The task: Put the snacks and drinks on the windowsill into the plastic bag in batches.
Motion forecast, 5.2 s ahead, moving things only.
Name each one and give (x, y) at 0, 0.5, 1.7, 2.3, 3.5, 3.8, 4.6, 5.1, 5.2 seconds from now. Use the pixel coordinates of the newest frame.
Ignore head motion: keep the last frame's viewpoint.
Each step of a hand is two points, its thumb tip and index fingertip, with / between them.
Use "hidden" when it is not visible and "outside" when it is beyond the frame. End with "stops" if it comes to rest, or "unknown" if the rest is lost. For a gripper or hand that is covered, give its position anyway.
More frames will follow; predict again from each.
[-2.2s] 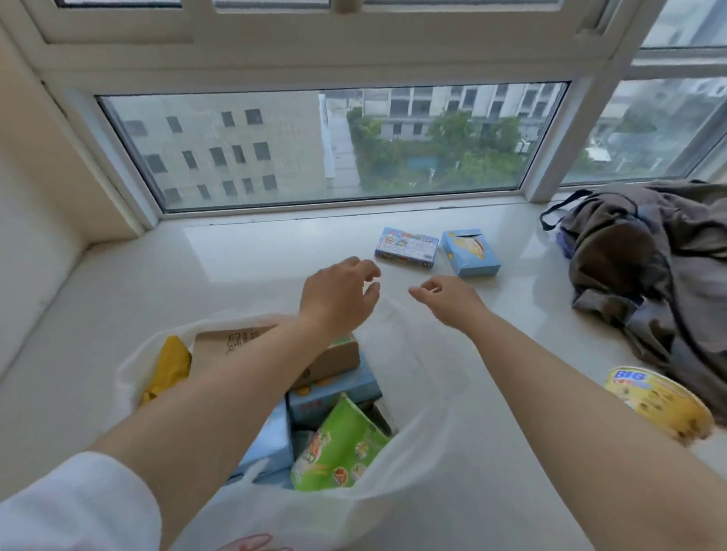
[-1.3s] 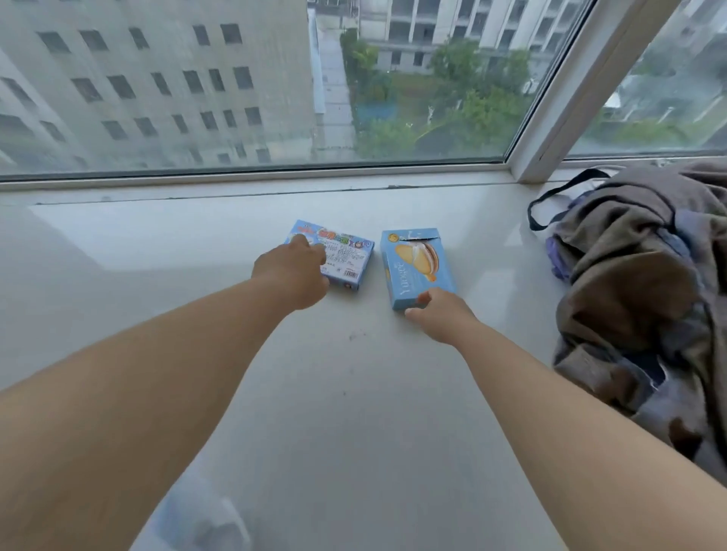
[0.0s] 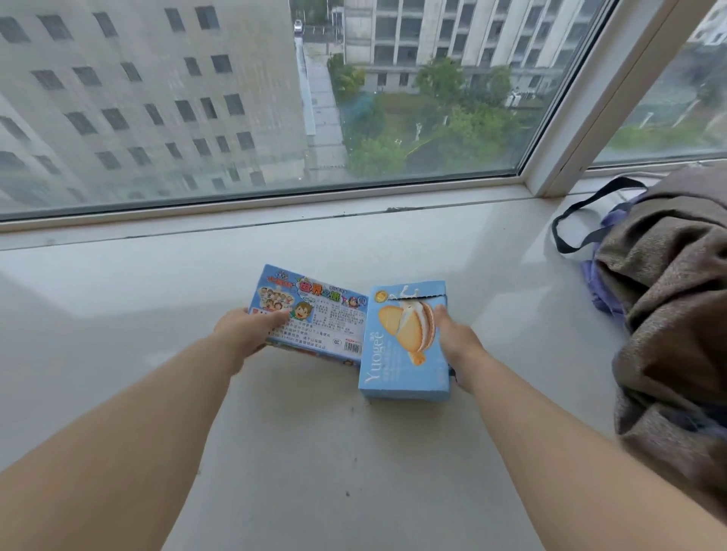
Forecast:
blue cartoon snack box: (311, 316) (135, 400) hidden hidden outside hidden hidden hidden hidden
light blue biscuit box: (406, 339) (308, 455) hidden hidden hidden hidden hidden hidden hidden
left hand: (292, 315)/(276, 323) (87, 394)/(93, 409) unknown
right hand: (436, 302)/(435, 325) (341, 404)/(352, 432) unknown

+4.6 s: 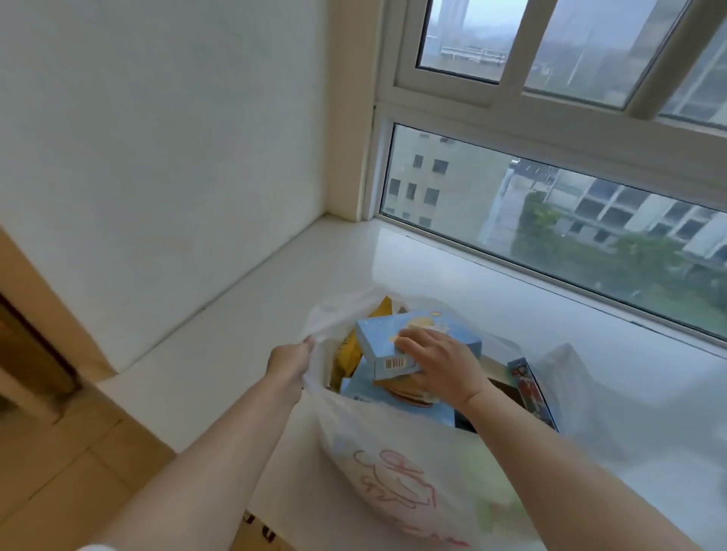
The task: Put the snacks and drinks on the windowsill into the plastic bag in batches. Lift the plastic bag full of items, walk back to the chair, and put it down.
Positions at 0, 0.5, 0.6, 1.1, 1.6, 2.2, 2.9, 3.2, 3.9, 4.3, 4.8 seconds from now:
light blue biscuit box: (411, 341) (344, 362) (344, 369) (354, 384) hidden hidden hidden hidden hidden hidden hidden
yellow instant noodle cup: outside outside outside outside outside outside outside outside (683, 361) (492, 333) (409, 363)
white plastic shopping bag: (426, 437) (425, 427) (422, 430) (435, 432) (419, 416) (419, 416) (419, 416) (419, 416) (419, 416) (426, 438) (430, 434)
left hand: (315, 337)/(305, 353) (308, 330)/(315, 349) (305, 333)/(312, 351) (332, 341)/(327, 344) (563, 402)/(572, 387) outside outside outside (449, 380)/(438, 325) (377, 307)/(378, 330) (394, 286)/(414, 289)
right hand: (401, 365)/(401, 345) (326, 360)/(331, 339) (340, 351)/(348, 326) (352, 343)/(352, 328) (672, 439)/(640, 419) outside outside outside (633, 375)/(692, 306) (473, 359)/(516, 286) (406, 388)/(395, 329)

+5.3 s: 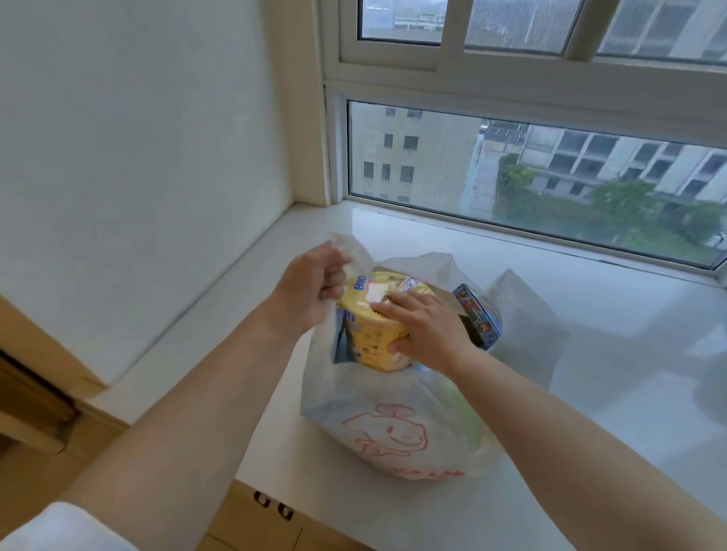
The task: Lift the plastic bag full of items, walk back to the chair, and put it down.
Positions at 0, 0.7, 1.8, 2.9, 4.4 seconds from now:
blue cartoon snack box: (477, 316) (477, 316) (477, 316) (477, 298) (511, 276)
yellow instant noodle cup: (381, 320) (384, 323) (384, 323) (396, 294) (475, 315)
white plastic shopping bag: (415, 386) (409, 383) (421, 388) (432, 346) (443, 353)
left hand: (349, 265)/(333, 258) (376, 302)/(362, 276) (421, 255)/(400, 280) (389, 142)/(393, 147) (418, 100)/(442, 103)
right hand: (386, 344)/(371, 296) (421, 384)/(431, 379) (505, 309)/(508, 319) (609, 169)/(609, 196) (593, 108)/(584, 157)

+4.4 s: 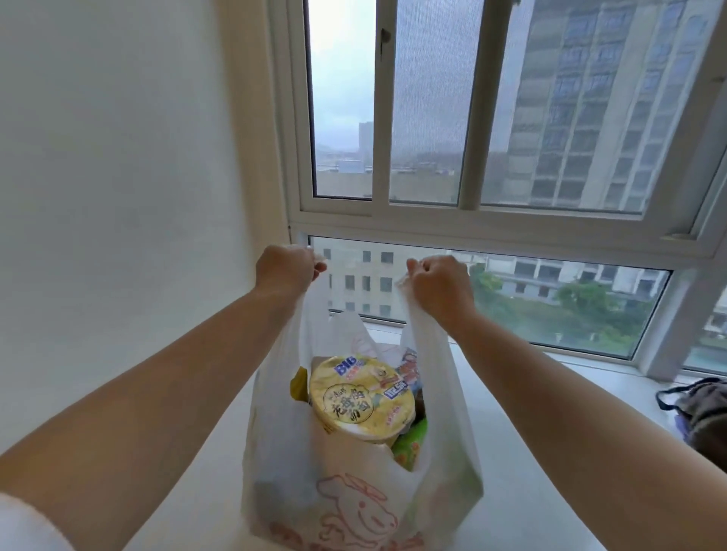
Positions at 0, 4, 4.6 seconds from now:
blue cartoon snack box: (407, 369) outside outside
yellow instant noodle cup: (361, 400) outside outside
white plastic shopping bag: (361, 443) outside outside
left hand: (309, 256)/(318, 260) outside outside
right hand: (412, 259)/(412, 286) outside outside

